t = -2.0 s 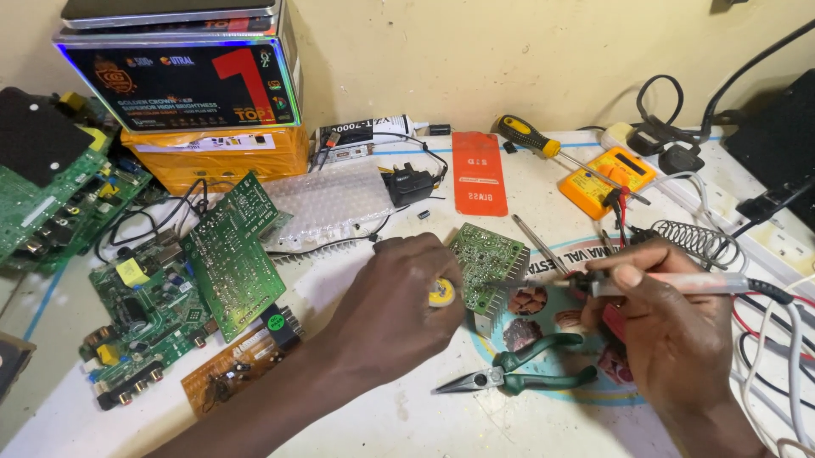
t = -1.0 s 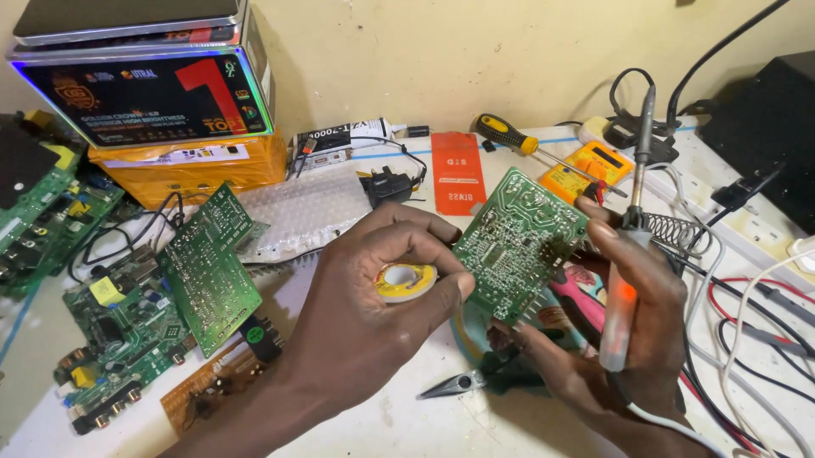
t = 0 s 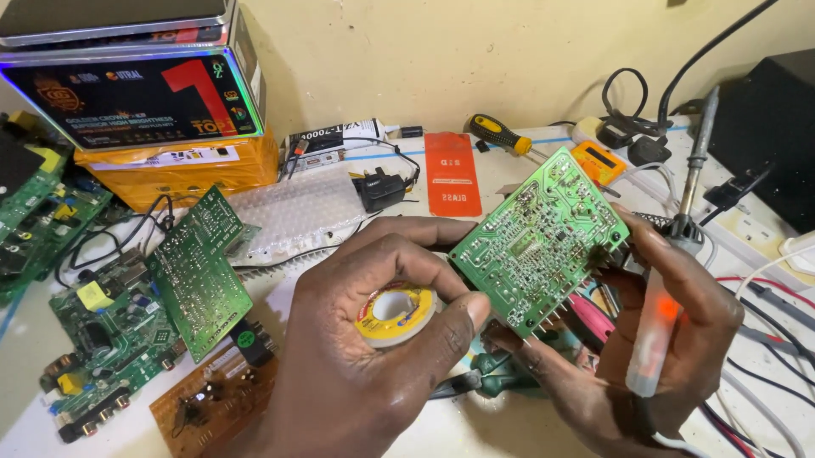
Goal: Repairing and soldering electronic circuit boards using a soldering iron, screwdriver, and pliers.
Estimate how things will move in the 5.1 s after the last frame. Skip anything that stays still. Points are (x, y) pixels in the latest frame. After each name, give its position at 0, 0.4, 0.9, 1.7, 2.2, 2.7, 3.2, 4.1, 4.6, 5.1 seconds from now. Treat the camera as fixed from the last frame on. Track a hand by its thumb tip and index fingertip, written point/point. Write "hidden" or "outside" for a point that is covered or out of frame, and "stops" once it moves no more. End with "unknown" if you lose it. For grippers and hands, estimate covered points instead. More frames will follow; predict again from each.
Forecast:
circuit board with finned heatsink: (540, 242) (546, 242) (539, 245) (528, 251) (532, 239) (512, 234) (503, 237) (470, 267) (488, 273) (484, 272)
soldering iron: (676, 254) (698, 261) (693, 268) (677, 266) (674, 262) (671, 256) (711, 295) (618, 237) (569, 256) (580, 258)
yellow solder wire spool: (393, 314) (399, 319) (414, 329) (418, 324) (420, 326) (403, 311) (395, 301) (396, 301) (407, 316) (401, 297)
left hand: (476, 301)/(468, 304) (482, 308)/(469, 315) (491, 325)/(480, 327) (493, 315)/(483, 321) (499, 323)/(488, 321) (473, 296)/(461, 309) (463, 287)/(448, 300) (436, 269)/(423, 270) (455, 289)/(440, 288) (453, 302)/(441, 309)
right hand: (503, 347)/(661, 239) (523, 348)/(673, 261) (507, 348)/(668, 266) (505, 344)/(651, 256) (519, 324)/(649, 246) (576, 280)/(636, 242) (748, 313)/(723, 285) (649, 244)/(619, 213) (510, 299)/(550, 225) (542, 274)/(561, 217)

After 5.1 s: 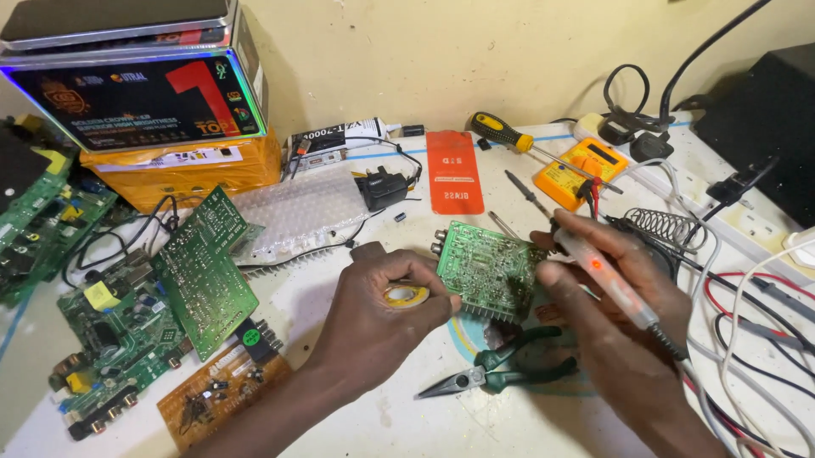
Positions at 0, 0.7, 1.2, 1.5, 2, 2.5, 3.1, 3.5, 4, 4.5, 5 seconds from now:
soldering iron: (583, 254) (604, 274) (595, 275) (592, 274) (594, 279) (597, 281) (598, 284) (612, 277) (598, 278) stops
right hand: (545, 271)/(564, 214) (620, 268)/(604, 264) (602, 260)/(597, 266) (598, 256)/(598, 271) (601, 257)/(599, 271) (605, 259)/(601, 275) (605, 258)/(600, 279) (624, 249)/(623, 272) (607, 251)/(600, 274) (607, 248)/(604, 273) (602, 255)/(599, 274)

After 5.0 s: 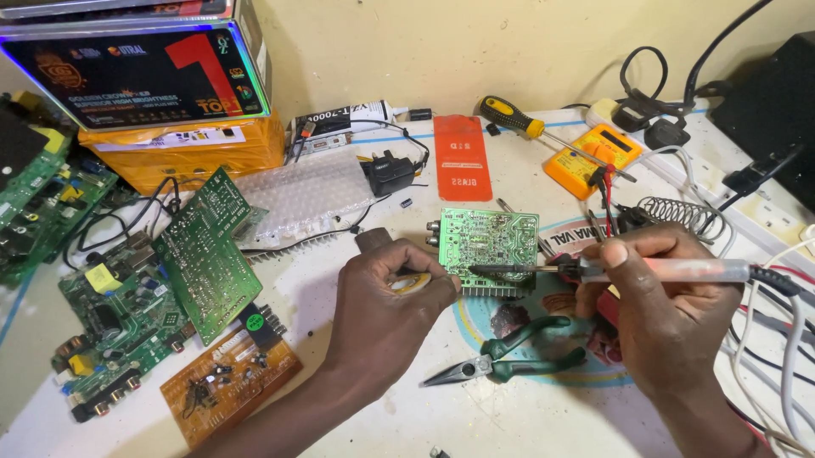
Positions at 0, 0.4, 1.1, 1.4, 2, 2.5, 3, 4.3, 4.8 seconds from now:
circuit board with finned heatsink: (488, 249) (464, 220) (468, 234) (471, 248) (472, 264) (502, 209) (490, 200) stops
soldering iron: (609, 270) outside outside (768, 239) (749, 238) stops
yellow solder wire spool: (409, 282) (390, 261) (388, 270) (411, 316) (357, 257) stops
pink-handled screwdriver: (573, 276) (573, 276) (573, 276) (573, 276) (569, 277) (625, 277) (548, 304) (514, 276) (505, 278)
left hand: (456, 279)/(443, 291) (437, 257)/(431, 261) (434, 257)/(426, 270) (450, 292)/(451, 289) (402, 244)/(376, 198) (468, 179)/(451, 173) (444, 174)/(444, 176) (440, 168)/(454, 171) (446, 175)/(449, 200)
right hand: (614, 246)/(610, 265) outside outside (733, 231)/(727, 269) (554, 298)/(579, 266) (621, 293)/(619, 262) (548, 321)/(548, 270) (527, 309)/(519, 262) (521, 314)/(504, 268)

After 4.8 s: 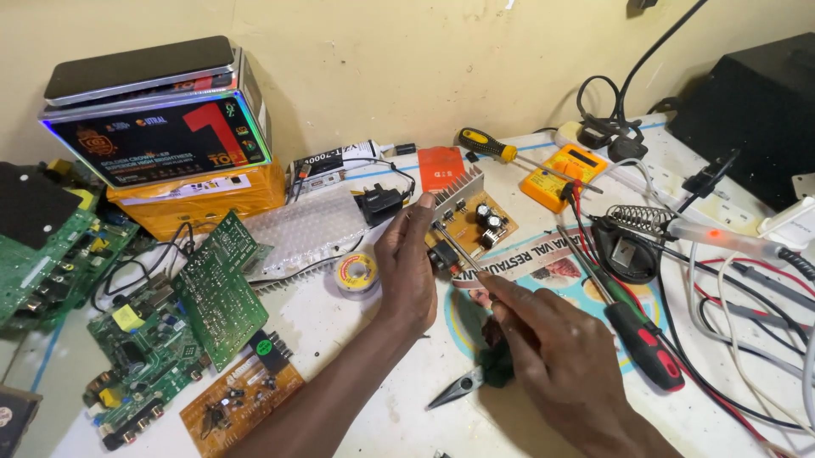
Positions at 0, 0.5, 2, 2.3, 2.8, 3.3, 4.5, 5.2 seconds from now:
circuit board with finned heatsink: (467, 221) (464, 222) (469, 230) (476, 227) (448, 222) (461, 227) (496, 247) (493, 247)
pink-handled screwdriver: (488, 286) (496, 274) (501, 281) (524, 291) (594, 264) (533, 281) hidden hidden
left hand: (427, 200)/(432, 222) (428, 200)/(428, 189) (439, 200)/(447, 192) (436, 202)/(443, 192) (407, 199)/(414, 188) (422, 200)/(434, 189) (484, 259)/(476, 197) (490, 260)/(468, 216)
right hand: (504, 317)/(485, 277) (512, 312)/(498, 266) (517, 316)/(500, 273) (535, 290)/(503, 271) (603, 281)/(588, 244) (539, 309)/(523, 279) (546, 249)/(525, 240) (555, 257)/(525, 234)

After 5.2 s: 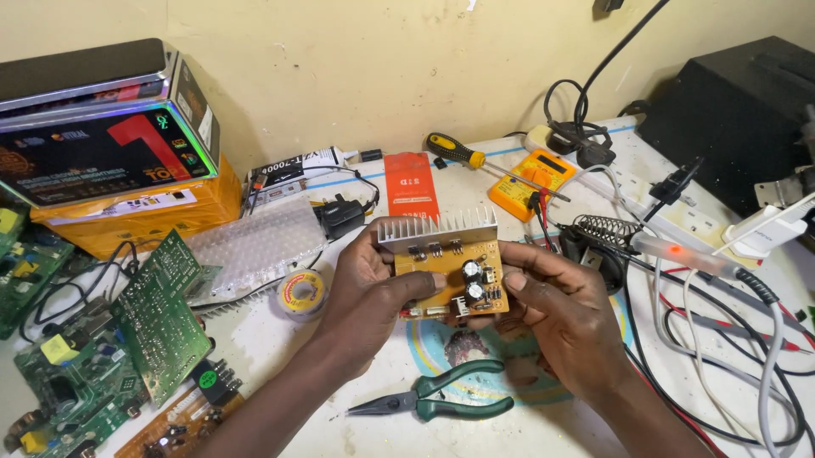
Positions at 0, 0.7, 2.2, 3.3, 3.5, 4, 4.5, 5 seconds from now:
circuit board with finned heatsink: (446, 267) (443, 262) (434, 268) (433, 272) (435, 273) (430, 270) (465, 253) (460, 253)
left hand: (444, 281)/(423, 231) (440, 276)/(427, 221) (427, 280)/(417, 231) (414, 289)/(407, 244) (415, 287)/(406, 246) (413, 286)/(405, 238) (417, 243)/(428, 195) (419, 245)/(426, 204)
right hand: (510, 276)/(484, 250) (487, 304)/(479, 253) (475, 297)/(464, 270) (471, 293)/(463, 274) (470, 293)/(460, 275) (469, 298)/(458, 279) (503, 283)/(496, 253) (508, 290)/(495, 257)

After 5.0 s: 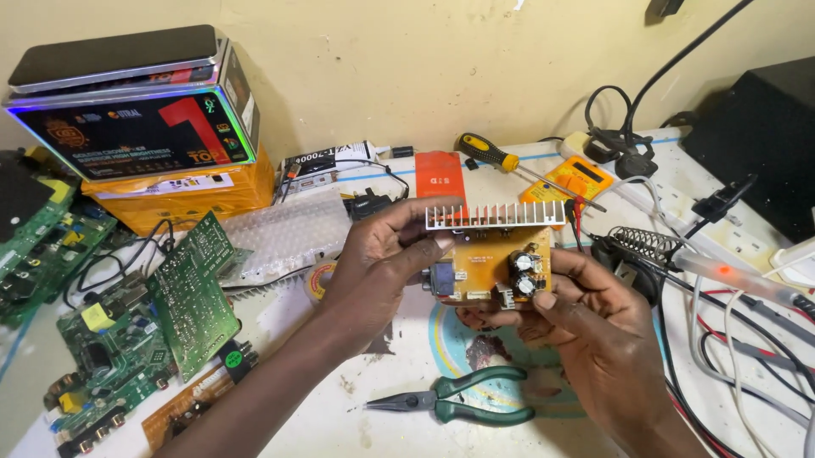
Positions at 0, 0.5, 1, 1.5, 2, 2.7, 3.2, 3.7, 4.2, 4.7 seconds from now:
circuit board with finned heatsink: (493, 254) (498, 252) (486, 278) (490, 286) (492, 276) (496, 253) (502, 250) (513, 252) (510, 252) (488, 250)
left hand: (452, 243)/(462, 203) (465, 238)/(472, 197) (484, 235)/(493, 229) (501, 248)/(511, 233) (490, 241)/(507, 221) (463, 230)/(470, 161) (475, 237)/(469, 150) (480, 240)/(474, 152) (483, 240)/(471, 158) (461, 212)/(462, 179)
right hand: (540, 295)/(527, 261) (543, 295)/(530, 261) (541, 310)/(509, 279) (544, 314)/(513, 281) (544, 313)/(528, 272) (537, 321)/(521, 298) (538, 316)/(528, 299) (536, 327)/(535, 311) (541, 322)/(535, 303) (525, 318)/(529, 287)

